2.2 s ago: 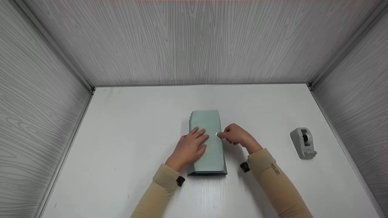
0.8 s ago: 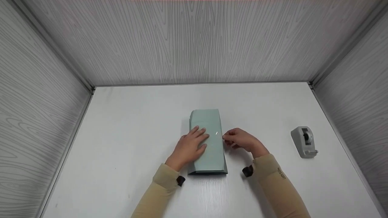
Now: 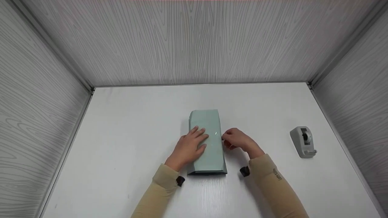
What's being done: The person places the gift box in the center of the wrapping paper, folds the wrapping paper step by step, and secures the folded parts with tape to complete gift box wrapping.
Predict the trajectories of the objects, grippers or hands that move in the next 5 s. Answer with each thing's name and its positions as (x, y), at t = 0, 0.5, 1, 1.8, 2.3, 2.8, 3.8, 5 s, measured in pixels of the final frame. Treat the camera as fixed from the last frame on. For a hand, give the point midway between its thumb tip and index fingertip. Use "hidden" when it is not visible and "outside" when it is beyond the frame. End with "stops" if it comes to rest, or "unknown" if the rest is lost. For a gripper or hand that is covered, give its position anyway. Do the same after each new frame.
gift box in mint green wrapping paper: (206, 138) (206, 138) (206, 138) (206, 138) (206, 138) (206, 129) stops
left hand: (204, 137) (205, 137) (205, 137) (196, 136) (194, 141) (195, 134) stops
right hand: (220, 137) (221, 138) (222, 136) (221, 142) (216, 144) (216, 137) stops

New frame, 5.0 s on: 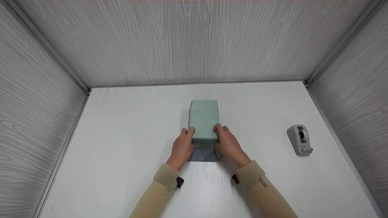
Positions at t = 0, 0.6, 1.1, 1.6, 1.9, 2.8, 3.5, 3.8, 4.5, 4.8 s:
left hand: (191, 133) (190, 133) (190, 131) (192, 134) (192, 135) (191, 132) (191, 131) (191, 130) (188, 137) (187, 140)

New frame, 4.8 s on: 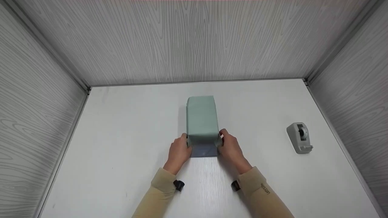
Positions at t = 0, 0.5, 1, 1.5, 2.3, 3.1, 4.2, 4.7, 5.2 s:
left hand: (187, 139) (186, 138) (187, 141) (196, 131) (196, 128) (195, 128) (198, 128) stops
right hand: (217, 138) (217, 139) (217, 139) (217, 139) (210, 130) (208, 127) (206, 127) (206, 127) (211, 127)

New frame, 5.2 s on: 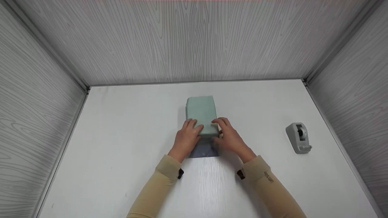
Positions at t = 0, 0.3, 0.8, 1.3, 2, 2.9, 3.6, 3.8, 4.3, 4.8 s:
right hand: (210, 127) (217, 133) (218, 138) (217, 140) (218, 144) (217, 146) (216, 142) (216, 142) (211, 141) (212, 144)

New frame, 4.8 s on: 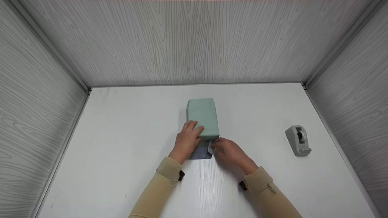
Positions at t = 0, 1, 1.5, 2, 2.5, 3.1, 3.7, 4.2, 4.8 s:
right hand: (212, 146) (209, 151) (200, 163) (207, 150) (211, 148) (205, 161) (209, 149) (212, 129) (209, 129)

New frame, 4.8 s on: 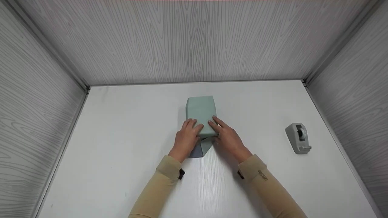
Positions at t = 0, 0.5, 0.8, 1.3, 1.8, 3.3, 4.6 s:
left hand: (198, 128) (199, 128) (197, 130) (184, 132) (185, 136) (183, 141) (183, 142)

